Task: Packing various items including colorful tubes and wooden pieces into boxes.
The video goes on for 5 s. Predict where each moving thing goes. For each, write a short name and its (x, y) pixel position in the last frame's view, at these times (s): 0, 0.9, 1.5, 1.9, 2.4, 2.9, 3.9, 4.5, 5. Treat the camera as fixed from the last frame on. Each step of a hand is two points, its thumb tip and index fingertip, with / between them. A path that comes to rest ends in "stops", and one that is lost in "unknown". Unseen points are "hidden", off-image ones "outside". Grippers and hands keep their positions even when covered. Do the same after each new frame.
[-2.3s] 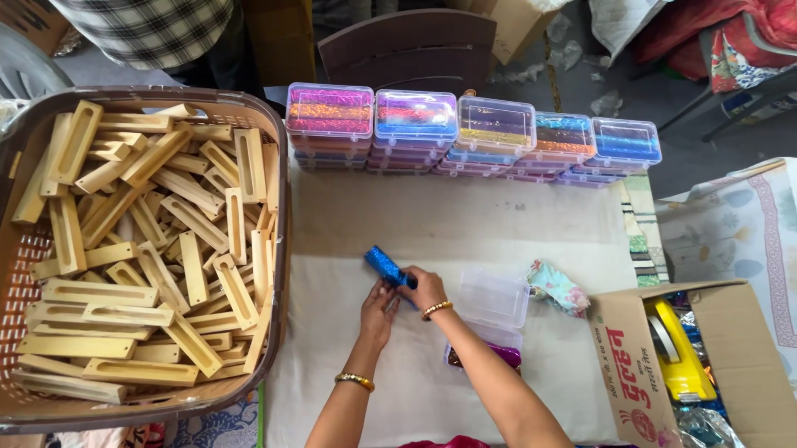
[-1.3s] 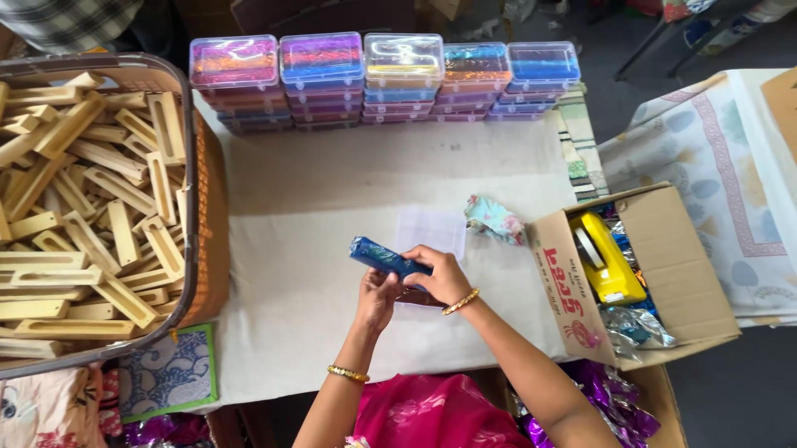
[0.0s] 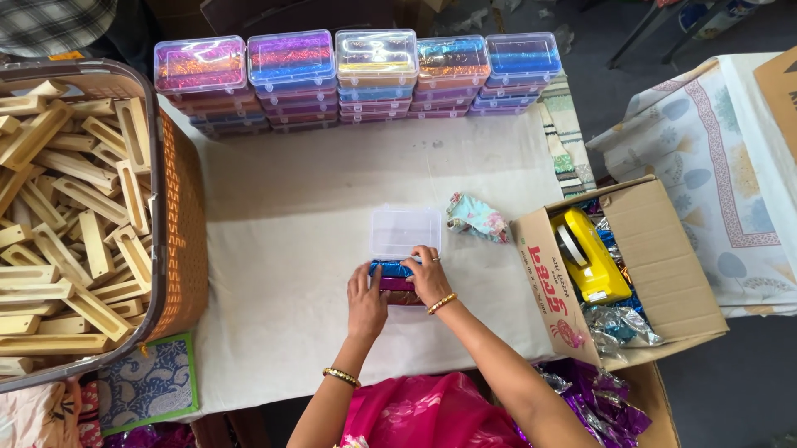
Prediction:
blue foil-wrapped tube: (392, 269) (404, 269) (400, 269) (401, 273) (463, 149) (469, 58) (463, 44) stops
clear plastic box with hinged lid: (401, 283) (404, 283) (401, 284) (403, 288) (462, 165) (467, 72) (464, 59) stops
left hand: (385, 293)/(377, 269) (363, 271)/(360, 257) (373, 290)/(365, 278) (378, 298)/(367, 285) (372, 306)/(347, 264) (351, 285)/(351, 265) (372, 314)/(346, 265) (253, 311)/(251, 286) (184, 253)/(155, 232)
right hand: (408, 278)/(402, 264) (428, 289)/(438, 262) (423, 300)/(435, 273) (430, 295)/(437, 276) (490, 183)/(495, 175) (496, 79)/(498, 76) (400, 301)/(395, 263) (405, 294)/(401, 259) (390, 326)/(392, 274)

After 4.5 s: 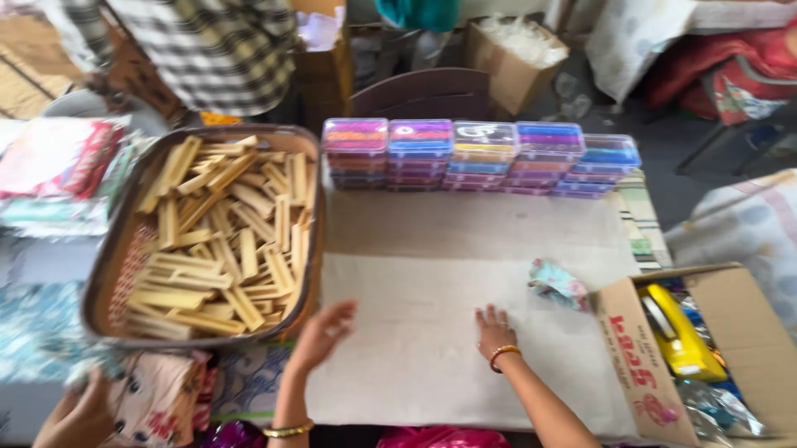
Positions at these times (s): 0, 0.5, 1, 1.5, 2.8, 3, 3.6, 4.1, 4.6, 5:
light blue floral cloth: (558, 284) (558, 284) (558, 284) (558, 284) (553, 272) (551, 274) (502, 308) (462, 311) (446, 323) (436, 322)
left hand: (351, 326)/(352, 304) (304, 268)/(285, 249) (302, 265)/(299, 247) (309, 252)/(308, 257) (462, 348)/(460, 321) (470, 359)/(470, 336) (493, 335)/(498, 310) (456, 321)/(447, 313) (416, 319)/(420, 321) (425, 326)/(431, 313)
right hand: (477, 346)/(475, 312) (461, 374)/(467, 323) (460, 377)/(467, 325) (460, 381)/(468, 327) (553, 299)/(547, 272) (554, 292)/(555, 266) (507, 310)/(503, 311) (466, 327)/(466, 312) (469, 335)/(473, 317) (434, 366)/(428, 341)

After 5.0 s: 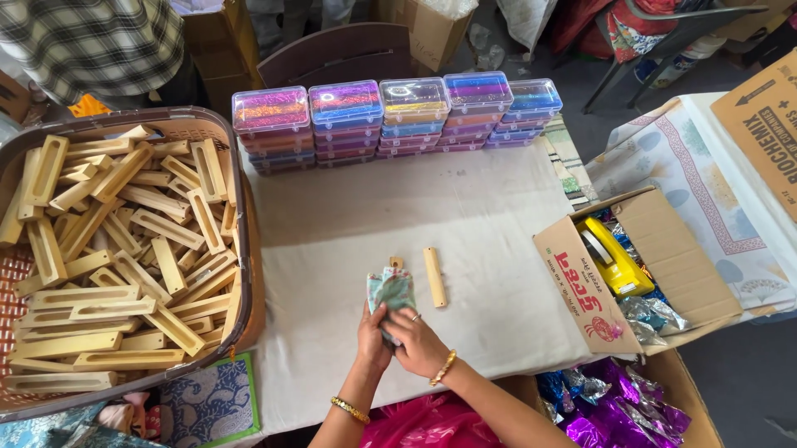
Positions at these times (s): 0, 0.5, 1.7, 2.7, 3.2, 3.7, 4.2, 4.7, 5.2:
light blue floral cloth: (392, 296) (418, 317) (475, 282) (409, 298) (409, 297) (410, 294) (415, 285) (433, 247) (409, 293)
left hand: (380, 302)/(384, 287) (403, 319)/(407, 303) (428, 324)/(433, 308) (413, 333)/(413, 314) (412, 334)/(412, 318) (414, 334)/(413, 319) (415, 333)/(415, 313) (422, 317)/(419, 304) (412, 312)/(403, 304)
right hand: (397, 340)/(386, 316) (421, 308)/(423, 282) (476, 304)/(463, 280) (426, 302)/(402, 293) (418, 307)/(399, 297) (425, 302)/(399, 297) (430, 289)/(406, 285) (449, 262)/(428, 247) (422, 302)/(403, 293)

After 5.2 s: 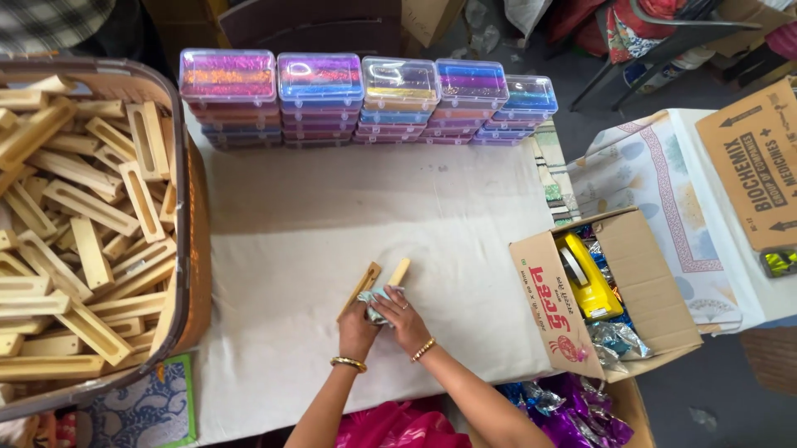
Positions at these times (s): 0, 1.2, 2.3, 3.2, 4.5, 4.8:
light blue floral cloth: (379, 304) (393, 272) (405, 283) (402, 301) (378, 308) (401, 296)
slotted wooden piece: (395, 279) (381, 294) (381, 303) (378, 310) (402, 294) (378, 310)
left hand: (381, 320)/(372, 310) (369, 306)/(371, 298) (371, 317)/(357, 293) (374, 320)/(367, 304) (368, 320)/(363, 304) (371, 323)/(362, 309)
right hand: (392, 310)/(372, 300) (409, 273)/(391, 267) (419, 292)/(408, 278) (407, 303)/(398, 294) (393, 298)/(383, 287) (413, 304)/(392, 285)

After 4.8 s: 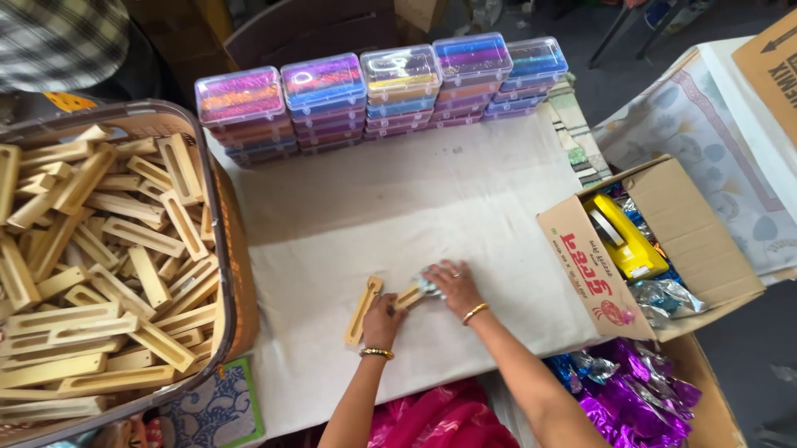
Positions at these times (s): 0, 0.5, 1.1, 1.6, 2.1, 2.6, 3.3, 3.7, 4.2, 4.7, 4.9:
light blue floral cloth: (431, 281) (433, 287) (439, 288) (420, 277) (419, 288) (475, 277) (430, 272) (412, 291) (410, 291) (407, 292) (442, 261)
slotted wooden piece: (410, 296) (413, 300) (418, 299) (414, 290) (401, 285) (424, 278) (414, 292) (431, 272) (434, 274) (432, 275) (420, 288)
left hand: (405, 310)/(394, 297) (406, 311)/(396, 300) (409, 308)/(400, 300) (417, 293)/(418, 286) (396, 291)/(393, 273) (405, 306)/(413, 298) (407, 305)/(396, 285) (398, 305)/(395, 282) (401, 308)/(392, 279) (400, 305)/(392, 278) (409, 305)/(394, 279)
right hand: (443, 287)/(420, 271) (446, 291)/(425, 276) (453, 287)/(434, 274) (422, 279)/(416, 262) (427, 293)/(415, 276) (487, 287)/(478, 264) (438, 281)/(415, 268) (428, 298)/(404, 285) (419, 297)/(402, 286) (420, 299)/(404, 289) (449, 273)/(434, 263)

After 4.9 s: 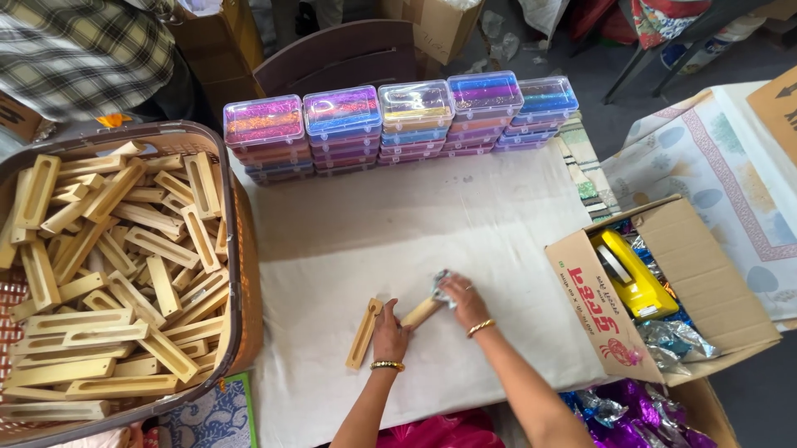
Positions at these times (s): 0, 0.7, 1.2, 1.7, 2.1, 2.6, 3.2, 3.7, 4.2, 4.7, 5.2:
light blue floral cloth: (445, 286) (441, 287) (453, 277) (415, 326) (429, 287) (436, 293) (415, 334) (396, 319) (416, 322) (439, 300) (448, 304)
left hand: (409, 328)/(395, 301) (408, 328)/(402, 321) (406, 335)/(402, 324) (397, 333)/(395, 330) (401, 334)/(395, 330) (418, 338)/(407, 326) (397, 307)/(403, 290) (390, 313)/(393, 306) (400, 316)/(394, 307) (404, 320)/(399, 311) (403, 320)/(399, 317)
right hand: (451, 299)/(437, 288) (449, 299)/(434, 286) (461, 291)/(443, 275) (427, 324)/(411, 309) (442, 297)/(420, 280) (434, 305)/(439, 287) (433, 343)/(414, 327) (403, 323)/(392, 311) (426, 326)/(415, 313) (440, 310)/(431, 298) (461, 305)/(444, 291)

